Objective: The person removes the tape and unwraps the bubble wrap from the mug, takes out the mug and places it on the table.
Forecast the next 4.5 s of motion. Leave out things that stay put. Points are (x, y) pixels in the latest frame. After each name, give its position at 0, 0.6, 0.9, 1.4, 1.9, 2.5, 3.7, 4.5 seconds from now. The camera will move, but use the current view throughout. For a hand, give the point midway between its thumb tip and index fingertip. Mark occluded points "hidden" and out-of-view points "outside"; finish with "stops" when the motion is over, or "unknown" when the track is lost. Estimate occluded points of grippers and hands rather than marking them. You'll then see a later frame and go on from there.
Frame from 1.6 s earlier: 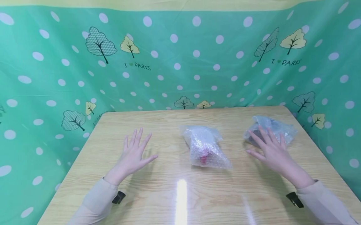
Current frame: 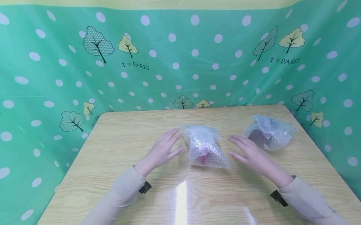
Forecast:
left hand: (181, 142) (194, 142) (195, 142) (196, 144) stops
right hand: (228, 146) (220, 148) (218, 149) (211, 148) (207, 149) (206, 150) (204, 155) (205, 156)

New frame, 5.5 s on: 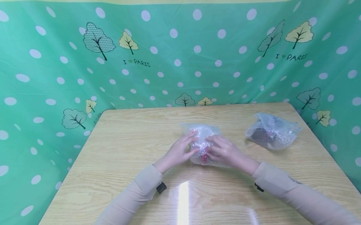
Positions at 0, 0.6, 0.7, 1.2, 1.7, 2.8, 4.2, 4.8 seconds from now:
right hand: (205, 154) (206, 152) (207, 152) (207, 148) (207, 143) (208, 138) (212, 124) (212, 115)

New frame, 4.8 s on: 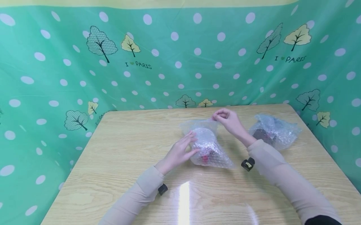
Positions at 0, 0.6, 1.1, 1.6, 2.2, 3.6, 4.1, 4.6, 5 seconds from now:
clear bubble wrap sheet: (205, 144) (205, 141) (205, 140) (206, 139) stops
right hand: (212, 116) (214, 109) (214, 106) (216, 105) (219, 105) (218, 109) (215, 118) (212, 127) (208, 133)

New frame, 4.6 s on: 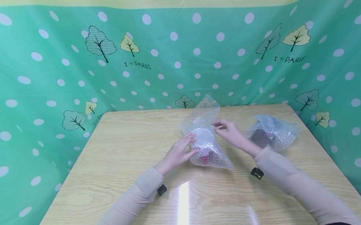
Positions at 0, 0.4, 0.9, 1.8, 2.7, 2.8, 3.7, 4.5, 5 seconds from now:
left hand: (196, 147) (196, 147) (196, 147) (189, 138) (184, 134) (184, 134) (190, 139) stops
right hand: (211, 128) (208, 134) (204, 139) (203, 142) (203, 142) (203, 142) (204, 142) (202, 141) (201, 140)

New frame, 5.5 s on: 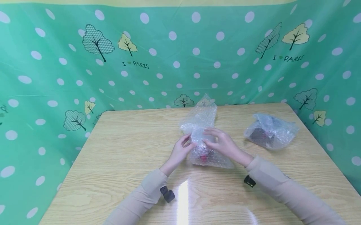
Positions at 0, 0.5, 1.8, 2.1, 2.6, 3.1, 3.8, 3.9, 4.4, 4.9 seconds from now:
clear bubble wrap sheet: (204, 136) (204, 137) (208, 137) (208, 137) (209, 138) (211, 137) (213, 137) stops
right hand: (202, 138) (206, 136) (226, 132) (229, 132) (233, 133) (238, 135) (243, 139) (244, 139) (246, 141) (247, 142)

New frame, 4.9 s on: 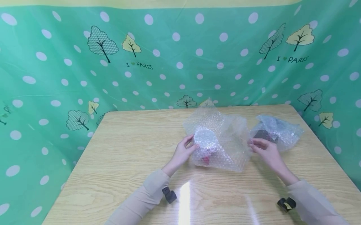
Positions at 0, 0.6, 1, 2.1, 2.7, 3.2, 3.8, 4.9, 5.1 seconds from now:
right hand: (250, 143) (254, 142) (256, 140) (238, 139) (229, 142) (221, 142) (215, 140) (213, 142) (213, 142)

